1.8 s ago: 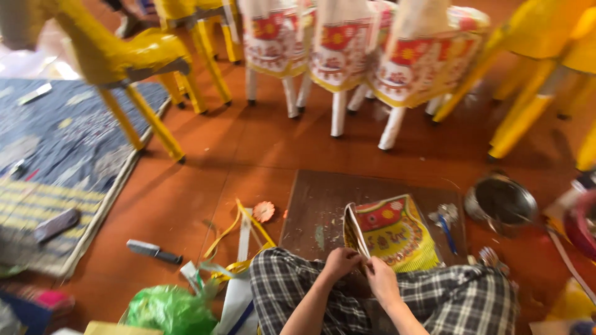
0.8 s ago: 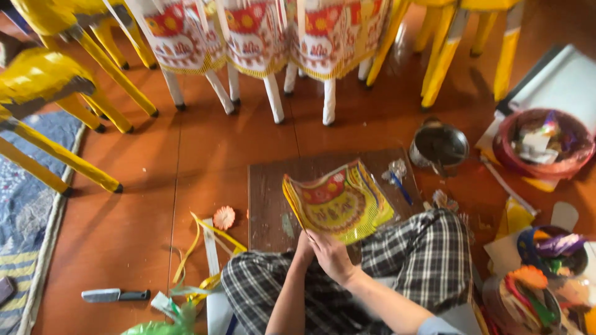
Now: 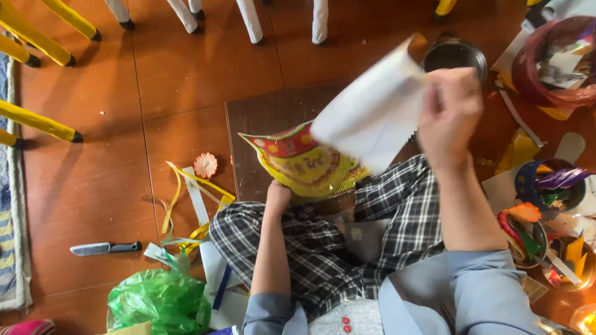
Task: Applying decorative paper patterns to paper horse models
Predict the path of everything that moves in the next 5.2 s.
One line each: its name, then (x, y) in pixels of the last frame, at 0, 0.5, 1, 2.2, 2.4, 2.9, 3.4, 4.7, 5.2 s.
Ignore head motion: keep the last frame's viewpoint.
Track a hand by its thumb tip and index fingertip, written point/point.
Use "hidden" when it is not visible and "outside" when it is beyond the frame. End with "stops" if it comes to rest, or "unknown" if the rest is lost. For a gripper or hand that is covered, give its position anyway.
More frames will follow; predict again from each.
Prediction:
yellow paper panel with red lotus pattern: (372, 110) (340, 125) (349, 130) stops
stack of red and yellow printed paper sheets: (303, 163) (282, 168) (284, 163) (286, 163) (285, 161) (287, 162) (286, 161) (288, 162) (290, 164)
left hand: (281, 183)/(286, 181) (249, 173)/(266, 175) (278, 176)/(272, 166) (287, 168)/(286, 164) (289, 167)/(287, 164) (293, 170)/(289, 164) (294, 172)/(293, 165) (298, 173)/(298, 168) (289, 172)/(282, 164)
right hand: (426, 88)/(423, 82) (321, 177)/(320, 177) (313, 188)/(309, 183) (305, 183)/(305, 179) (304, 184)/(298, 176) (301, 189)/(312, 188) (304, 187)/(298, 178) (307, 185)/(308, 186) (306, 183)/(318, 182)

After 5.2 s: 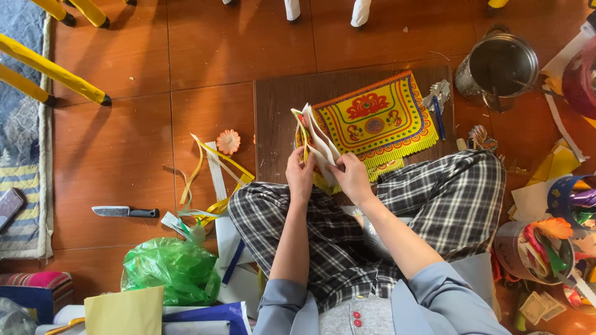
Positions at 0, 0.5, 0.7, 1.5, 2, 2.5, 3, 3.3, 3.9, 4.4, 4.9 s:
yellow paper panel with red lotus pattern: (373, 121) (373, 121) (373, 121) (373, 121) (373, 121) (373, 121) (373, 121) (373, 121) (367, 125) (331, 145) (332, 144)
stack of red and yellow printed paper sheets: (313, 146) (312, 144) (309, 144) (306, 146) (300, 142) (337, 181) (330, 155) (327, 162) (309, 161) (327, 184) (338, 183)
scalloped printed paper sheet with white back: hidden (318, 136) (322, 134) (323, 144) (311, 148) (285, 164) (394, 159) outside (588, 232) stops
left hand: (310, 154)/(304, 145) (313, 153)/(308, 148) (315, 155)/(310, 149) (308, 158)/(290, 147) (309, 156)/(297, 147) (296, 155)/(290, 151) (322, 145)/(311, 141) (302, 156)/(291, 143) (343, 160)/(321, 147) (309, 162)/(294, 160) (301, 159)/(284, 159)
right hand: (326, 167)/(339, 167) (324, 167)/(323, 152) (326, 165)/(329, 153) (332, 163)/(339, 158) (317, 178)/(303, 157) (296, 204)/(280, 194) (523, 177)/(526, 170) outside (523, 211)/(524, 206) (385, 149)/(398, 136) (372, 144)/(377, 142)

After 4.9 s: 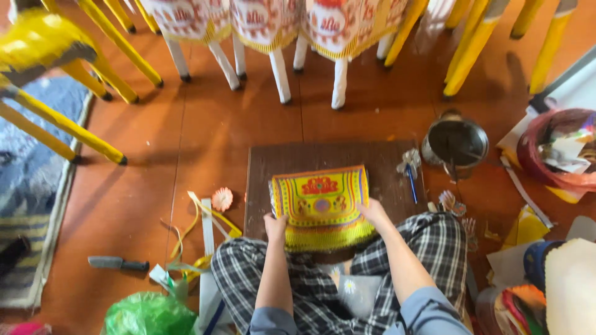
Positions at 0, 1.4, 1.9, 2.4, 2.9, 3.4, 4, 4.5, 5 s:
yellow paper horse: hidden outside outside outside outside (321, 112) (326, 131) (325, 131) (317, 128)
left hand: (289, 216)/(274, 215) (348, 205)/(338, 206) unknown
right hand: (353, 203)/(358, 202) (513, 64)/(513, 64) (547, 12)/outside outside (489, 50)/(524, 42) (268, 166)/(295, 155) (351, 189)/(369, 167) (362, 190)/(374, 181) (353, 193)/(363, 181)

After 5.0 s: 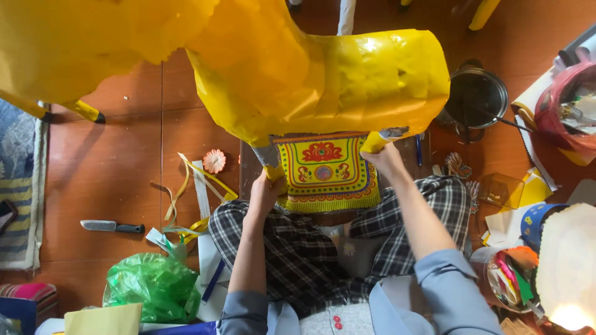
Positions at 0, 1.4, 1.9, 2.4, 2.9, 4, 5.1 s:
thin dark glue brush: (466, 121) (477, 70) (260, 85) (271, 56) (360, 166) (287, 149) (435, 128)
right hand: (357, 158)/(369, 145) (469, 121)/(463, 106) (312, 150)/(294, 129) (309, 111)/(302, 96) (357, 177)/(351, 181) (307, 172)/(301, 169) (421, 166)/(421, 152)

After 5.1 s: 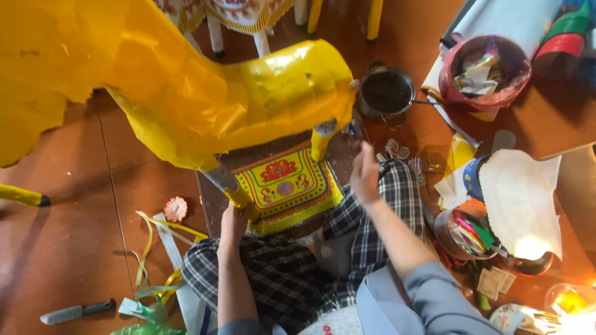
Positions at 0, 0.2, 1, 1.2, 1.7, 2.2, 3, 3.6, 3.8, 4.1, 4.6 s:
thin dark glue brush: (359, 121) (382, 103) (360, 118) (365, 124) (291, 192) (290, 198) (283, 169) (396, 100) (409, 106) stops
left hand: (252, 202)/(241, 200) (254, 202)/(241, 200) (274, 228)/(265, 224) (283, 228)/(274, 221) (286, 236)/(275, 228) (290, 236)/(276, 233) (283, 235)/(273, 224) (283, 235)/(277, 215) (284, 235)/(276, 218) stops
right hand: (359, 156)/(356, 144) (390, 127)/(388, 125) (361, 136)/(358, 135) (370, 144)/(365, 140) (317, 203)/(308, 194) (318, 212)/(305, 205) (304, 195)/(297, 183) (411, 117)/(406, 117) (341, 120)/(342, 124) (337, 111)/(348, 102) (332, 113)/(339, 97)

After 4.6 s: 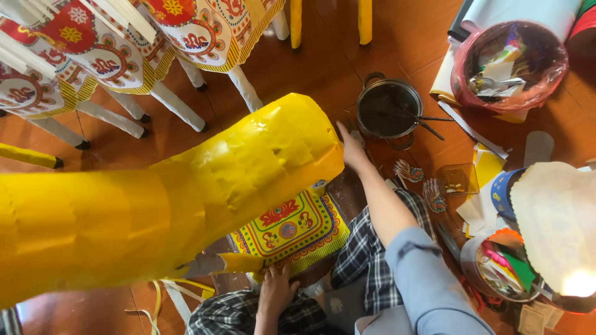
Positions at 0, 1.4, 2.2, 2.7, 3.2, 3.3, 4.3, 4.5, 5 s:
pale yellow paper cutout: hidden outside (238, 301) (258, 286) (270, 303) (267, 307) (293, 234) (297, 235) (292, 221)
left hand: (298, 283)/(288, 259) outside outside (259, 332)/(260, 334) outside outside (293, 251)/(292, 251) (291, 241)/(293, 239) (280, 224)/(271, 211)
right hand: (332, 143)/(337, 121) (329, 218)/(327, 213) outside/(250, 333) (271, 321)/(267, 307) (275, 334)/(277, 331) (278, 325)/(276, 322) (305, 270)/(295, 263) (304, 268)/(291, 260) (292, 236)/(290, 228)

